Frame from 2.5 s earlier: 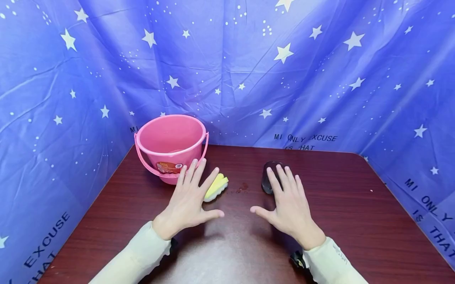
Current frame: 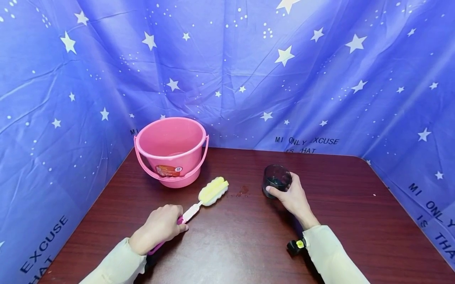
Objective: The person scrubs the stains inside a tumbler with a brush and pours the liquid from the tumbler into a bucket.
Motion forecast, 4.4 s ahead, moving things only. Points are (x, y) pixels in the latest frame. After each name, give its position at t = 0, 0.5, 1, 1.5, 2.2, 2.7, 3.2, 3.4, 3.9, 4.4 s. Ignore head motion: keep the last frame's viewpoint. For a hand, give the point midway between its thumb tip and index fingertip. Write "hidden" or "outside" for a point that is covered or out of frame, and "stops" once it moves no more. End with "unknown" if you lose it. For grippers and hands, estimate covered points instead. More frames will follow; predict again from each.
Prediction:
sponge brush with pink handle: (192, 211) (192, 213) (191, 210) (191, 207) (200, 197) (211, 189) (216, 184) (218, 180) (225, 172) (232, 168)
left hand: (188, 227) (188, 225) (187, 220) (187, 214) (195, 204) (207, 196) (213, 188) (215, 184) (222, 175) (229, 170)

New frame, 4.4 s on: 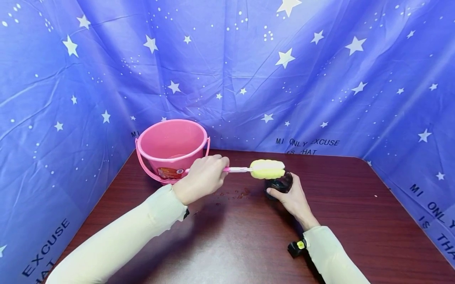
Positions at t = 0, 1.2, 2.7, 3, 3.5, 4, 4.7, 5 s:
sponge brush with pink handle: (234, 170) (250, 163) (269, 156) (271, 157) stops
left hand: (230, 172) (246, 159) (276, 152) (279, 156) stops

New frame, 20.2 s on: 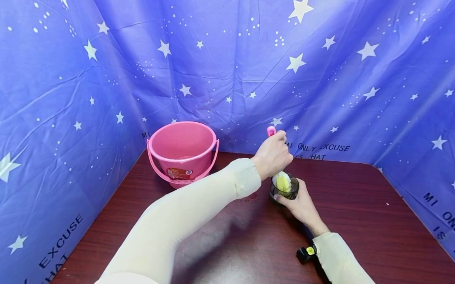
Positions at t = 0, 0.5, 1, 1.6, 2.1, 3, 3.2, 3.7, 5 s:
left hand: (288, 159) (290, 160) (289, 161) (289, 160) (288, 160) (285, 161) (284, 161) (283, 160) (279, 158)

